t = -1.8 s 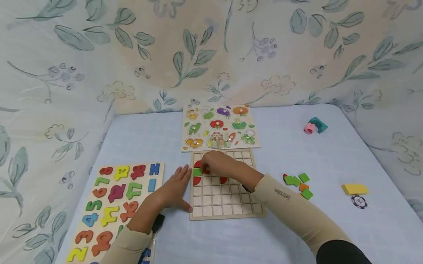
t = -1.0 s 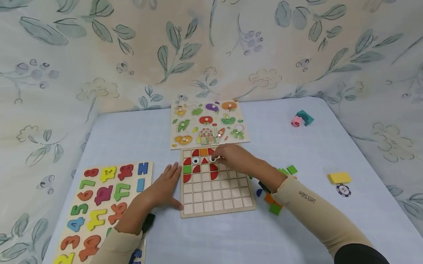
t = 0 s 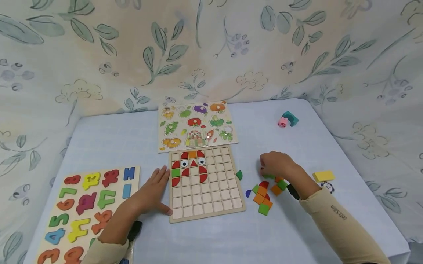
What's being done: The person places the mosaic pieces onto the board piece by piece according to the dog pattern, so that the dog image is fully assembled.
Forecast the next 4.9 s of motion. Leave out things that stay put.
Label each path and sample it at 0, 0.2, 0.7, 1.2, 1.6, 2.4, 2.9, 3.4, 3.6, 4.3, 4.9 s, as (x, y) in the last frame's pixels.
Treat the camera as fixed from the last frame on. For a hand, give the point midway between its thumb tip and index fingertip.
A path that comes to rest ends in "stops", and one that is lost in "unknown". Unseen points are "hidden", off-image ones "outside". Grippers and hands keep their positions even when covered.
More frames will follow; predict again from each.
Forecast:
red quarter-circle tile: hidden hidden hidden hidden (255, 157) (190, 178) (185, 180) stops
right hand: (263, 172) (264, 173) (261, 168) (264, 171) (256, 161) (190, 177) (185, 180) (185, 182) (186, 181) (261, 192) (259, 189)

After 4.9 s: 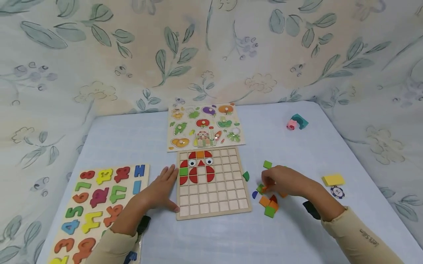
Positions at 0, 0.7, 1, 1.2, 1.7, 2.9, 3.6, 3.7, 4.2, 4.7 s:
orange square tile: (267, 188) (202, 179) stops
green square tile: (268, 165) (268, 165) (268, 165) (268, 165) (266, 163) (202, 187) stops
green square tile: (261, 188) (261, 188) (261, 188) (261, 188) (261, 188) hidden (256, 180) (241, 180) (203, 198) (203, 196)
right hand: (265, 190) (203, 178) (203, 178) (216, 172) (265, 166) (216, 188) (253, 184) (239, 186) (204, 201) (209, 201)

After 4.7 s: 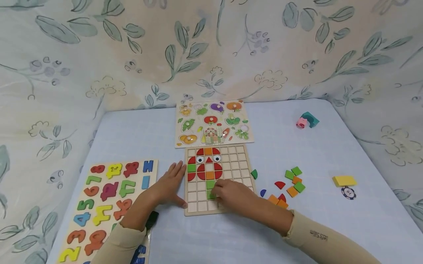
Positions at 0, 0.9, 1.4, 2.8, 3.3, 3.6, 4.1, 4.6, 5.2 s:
green square tile: hidden (276, 209) (232, 205) (212, 206) stops
orange square tile: (273, 199) (273, 199) hidden (269, 201) (226, 186) (219, 185) stops
right hand: (217, 198) (278, 215) (234, 209) (271, 203) (226, 192) (220, 188) (242, 186) (283, 211) (279, 207)

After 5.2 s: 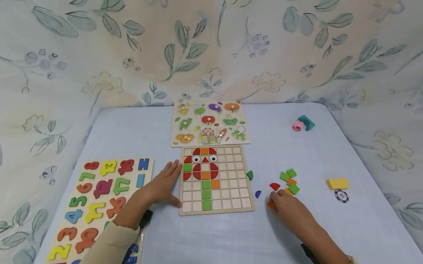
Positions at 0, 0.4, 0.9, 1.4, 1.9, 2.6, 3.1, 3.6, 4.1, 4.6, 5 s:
orange square tile: (272, 204) (238, 198) (216, 195) stops
orange square tile: (288, 192) (288, 192) (288, 192) (288, 192) (286, 194) (282, 189) (226, 185) stops
orange square tile: (291, 182) (291, 182) (291, 182) (291, 182) (291, 182) (291, 182) (291, 182) (291, 182) (280, 180) (268, 178) (228, 196)
right hand: (273, 208) (238, 204) (218, 198) (236, 195) (287, 199) (279, 193) (225, 187) (247, 183) (292, 185) (266, 183) (227, 201)

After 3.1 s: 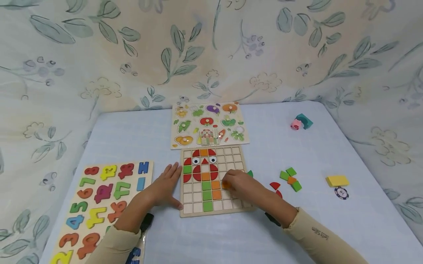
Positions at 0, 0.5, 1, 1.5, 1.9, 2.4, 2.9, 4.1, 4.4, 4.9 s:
orange square tile: (291, 180) (291, 180) (279, 179) (267, 177) (228, 196) stops
dark green quarter-circle tile: (250, 174) (250, 174) (250, 174) (250, 174) (250, 174) (250, 174) (250, 173) (234, 184) stops
green square tile: (284, 175) (284, 175) (284, 175) (284, 175) (284, 175) (284, 175) (284, 175) (282, 174) (282, 174) (237, 194)
right hand: (225, 188) (247, 183) (291, 183) (266, 182) (228, 201) (225, 199) (250, 175) (258, 173) (281, 177) (239, 198)

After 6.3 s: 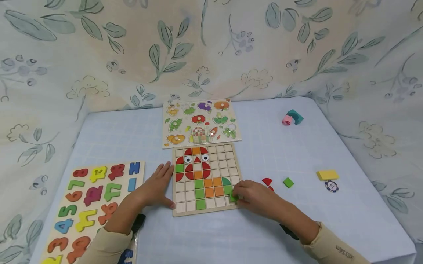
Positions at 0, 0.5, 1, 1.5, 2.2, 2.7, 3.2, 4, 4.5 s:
red quarter-circle tile: (267, 181) (267, 181) (266, 179) (225, 162) (213, 157) stops
green square tile: (288, 183) (288, 183) (288, 183) (288, 183) (288, 183) (276, 176) (264, 170) (216, 164) (215, 164)
right hand: (238, 200) (240, 196) (266, 183) (227, 162) (215, 156) (274, 180) (262, 175) (214, 169) (229, 169)

